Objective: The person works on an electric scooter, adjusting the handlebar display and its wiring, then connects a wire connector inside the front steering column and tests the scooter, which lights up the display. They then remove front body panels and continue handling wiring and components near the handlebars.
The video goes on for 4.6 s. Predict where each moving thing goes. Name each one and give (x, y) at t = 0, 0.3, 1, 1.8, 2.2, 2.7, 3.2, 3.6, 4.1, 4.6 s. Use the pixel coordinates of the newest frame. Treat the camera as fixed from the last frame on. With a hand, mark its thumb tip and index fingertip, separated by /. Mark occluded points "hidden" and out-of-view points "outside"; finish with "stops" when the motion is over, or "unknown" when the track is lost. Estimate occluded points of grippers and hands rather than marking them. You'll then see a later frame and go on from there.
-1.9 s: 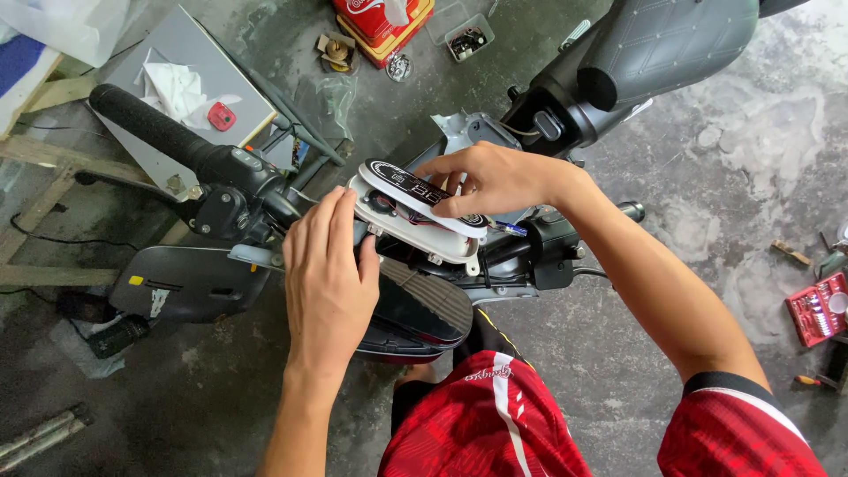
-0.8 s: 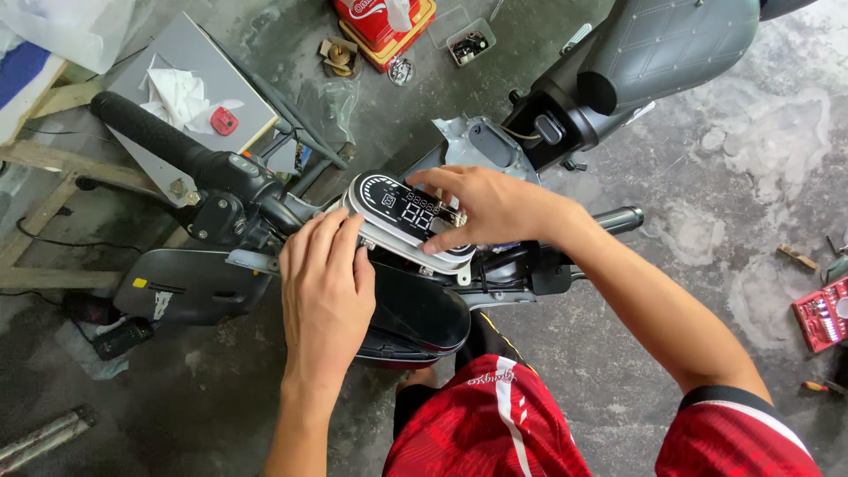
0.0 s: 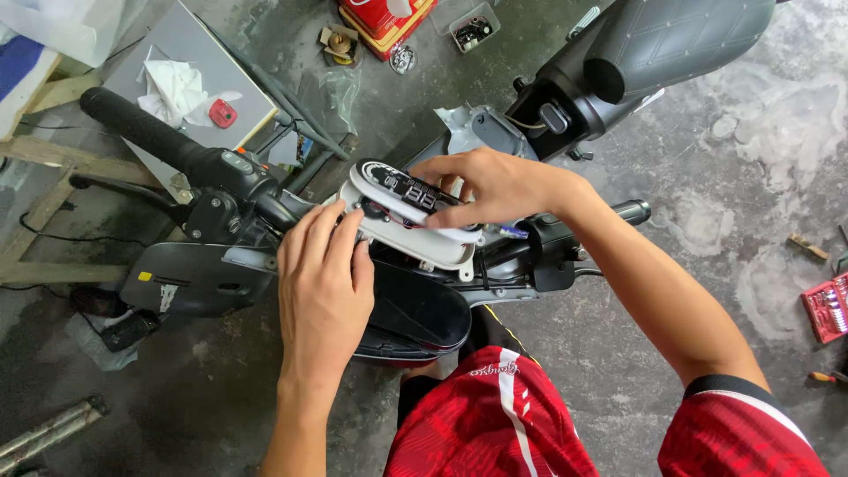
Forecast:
oval scooter display panel: (415, 200) (411, 223) (409, 226) (417, 222) (430, 213) (425, 215) (437, 209) stops
left hand: (365, 245)/(355, 213) (359, 243)/(349, 222) (461, 268)/(438, 230) (485, 314)/(462, 267) (454, 425)/(457, 396) (453, 415)/(451, 389) (446, 419)/(442, 392) (399, 441)/(402, 414) outside outside
right hand: (433, 222)/(412, 175) (458, 193)/(418, 171) (460, 205)/(424, 174) (462, 209)/(429, 179) (455, 212)/(440, 180) (411, 258)/(417, 163) (452, 224)/(456, 154) (540, 301)/(516, 300) unknown

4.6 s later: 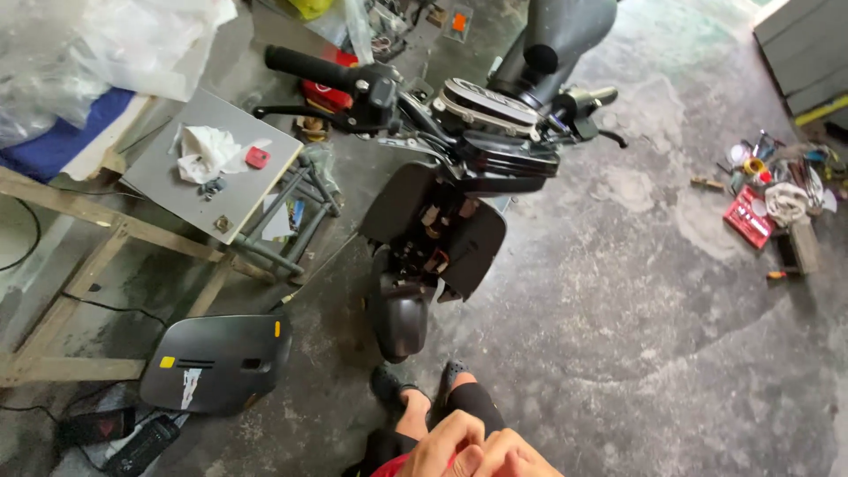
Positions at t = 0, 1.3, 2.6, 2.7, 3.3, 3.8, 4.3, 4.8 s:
white plastic wire connector: hidden hidden hidden hidden (449, 243) (449, 243) (443, 248) (433, 254)
left hand: (480, 453)/(482, 447) (315, 423)/(320, 427) (425, 296)/(426, 299) (420, 290)/(423, 293) (409, 252)/(414, 247) (434, 235)/(435, 233) stops
right hand: (521, 455)/outside (322, 448)/outside unknown

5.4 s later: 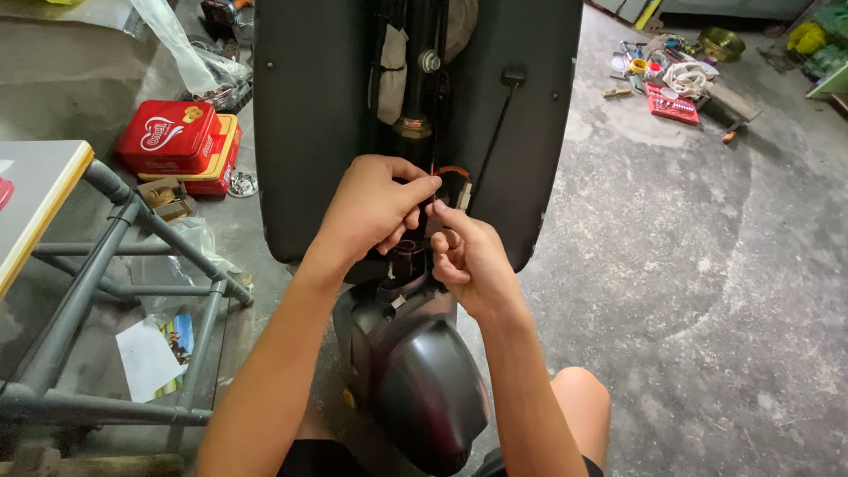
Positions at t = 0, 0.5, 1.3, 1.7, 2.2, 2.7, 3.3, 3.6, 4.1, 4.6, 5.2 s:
thin red and black wire: (433, 175) (436, 173) (428, 167) (427, 178) (426, 181) (426, 185) (437, 219) (437, 219) (437, 219) (443, 292) hidden
left hand: (434, 176)/(434, 193) (435, 174)/(435, 192) (429, 170)/(430, 186) (426, 181)/(428, 192) (424, 188)/(427, 197) (425, 192)/(424, 197) (416, 223)/(425, 200) (445, 269)/(461, 265) (352, 297)/(384, 248) (398, 331)/(413, 310) (440, 314)/(456, 309)
right hand: (446, 206)/(431, 216) (434, 216)/(444, 222) (590, 288)/(571, 304) (555, 294)/(548, 287) (451, 219)/(435, 221) (447, 231)/(437, 236) (505, 323)/(484, 319) (547, 329)/(557, 309) (586, 437)/(601, 402) outside outside

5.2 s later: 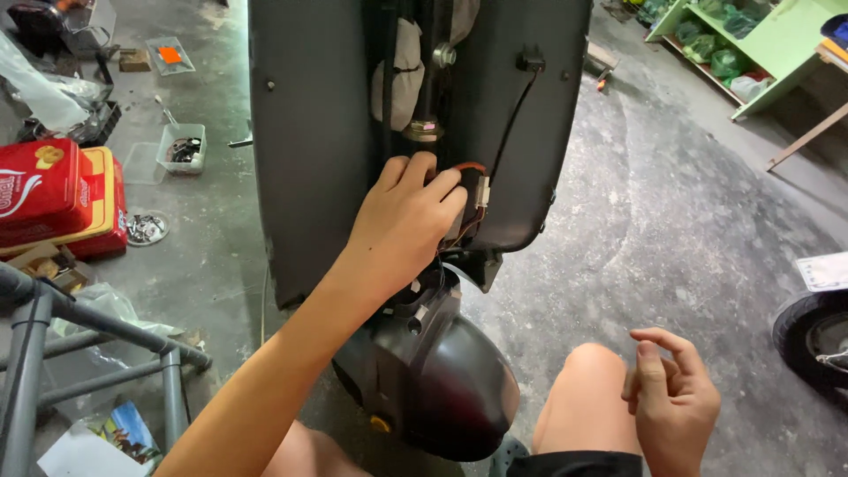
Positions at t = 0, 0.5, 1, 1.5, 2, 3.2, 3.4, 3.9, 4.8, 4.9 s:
white plastic wire connector: (482, 192) (482, 192) (482, 192) (477, 176) (472, 167) (479, 149) (481, 146) (480, 143) (466, 153) (467, 155)
thin red and black wire: hidden hidden hidden (392, 161) (373, 183) (395, 143) (407, 144) (398, 147) (402, 128) (404, 124)
left hand: (436, 209)/(451, 199) (421, 206)/(435, 191) (426, 214)/(432, 197) (407, 164)/(408, 151) (392, 179)/(393, 163) (432, 142)/(421, 142) (443, 137)/(430, 136) (435, 142)/(429, 144) (440, 126)/(431, 121) (442, 121)/(432, 119)
right hand: (644, 345)/(636, 335) (587, 318)/(589, 299) (539, 240)/(554, 211) (439, 216)/(433, 185) (429, 197)/(428, 170) (422, 196)/(432, 173) (423, 194)/(434, 171) (418, 195)/(429, 152) (433, 192)/(433, 168) (451, 181)/(433, 171)

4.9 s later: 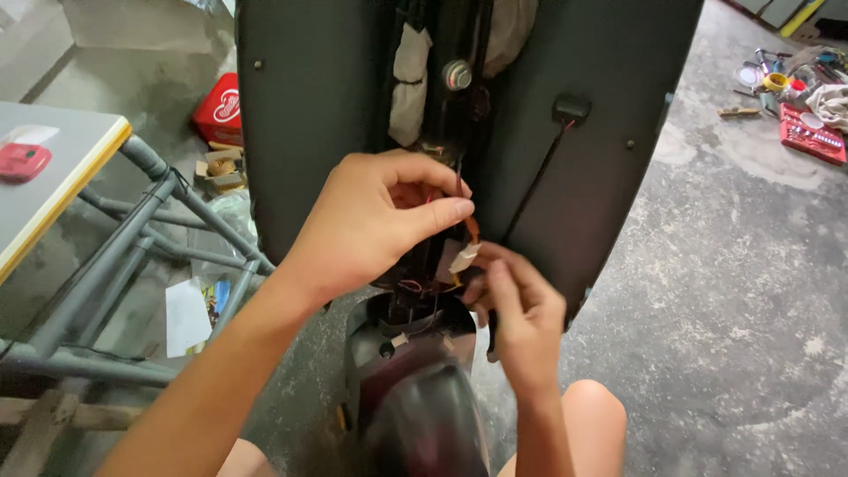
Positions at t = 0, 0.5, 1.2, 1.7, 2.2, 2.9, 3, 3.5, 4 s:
thin red and black wire: (460, 189) (459, 201) (467, 211) (472, 215) (471, 214) (473, 222) (476, 220) (479, 219) (481, 214)
left hand: (462, 207)/(460, 200) (463, 219)/(453, 212) (468, 227)/(456, 216) (471, 231)/(459, 221) (468, 230)/(456, 220) (464, 247)/(453, 236) (465, 250)/(455, 237) (466, 245)/(459, 234) (466, 241)/(467, 229)
right hand: (488, 268)/(478, 248) (478, 267)/(475, 244) (443, 263)/(467, 248) (447, 263)/(469, 248) (447, 263)/(469, 250) (452, 263)/(473, 247) stops

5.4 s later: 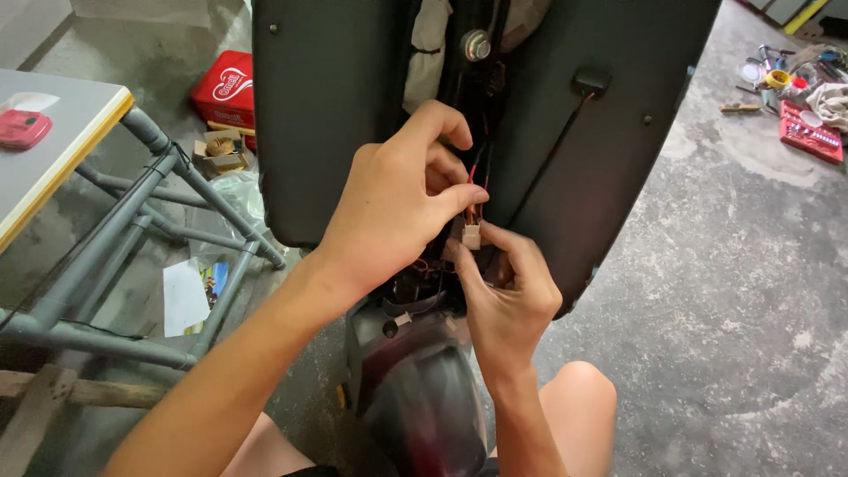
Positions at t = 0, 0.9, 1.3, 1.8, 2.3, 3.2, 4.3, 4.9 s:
white plastic wire connector: (472, 236) (470, 235) (471, 234) (470, 235) (467, 235) (466, 229) (455, 226) (453, 224)
thin red and black wire: (477, 178) (480, 178) (479, 179) (483, 184) (478, 187) (474, 182) (462, 176) (458, 179)
left hand: (480, 191)/(460, 147) (484, 191)/(465, 146) (484, 192)/(464, 149) (479, 198)/(463, 162) (459, 208)/(452, 202) (460, 211)/(455, 207) (451, 195)/(447, 192) (447, 197)/(443, 192)
right hand: (458, 243)/(483, 227) (457, 243)/(482, 226) (458, 240)/(482, 224) (456, 242)/(481, 224) (455, 240)/(479, 223) (458, 234)/(477, 218) (443, 234)/(465, 215) (445, 232)/(465, 212)

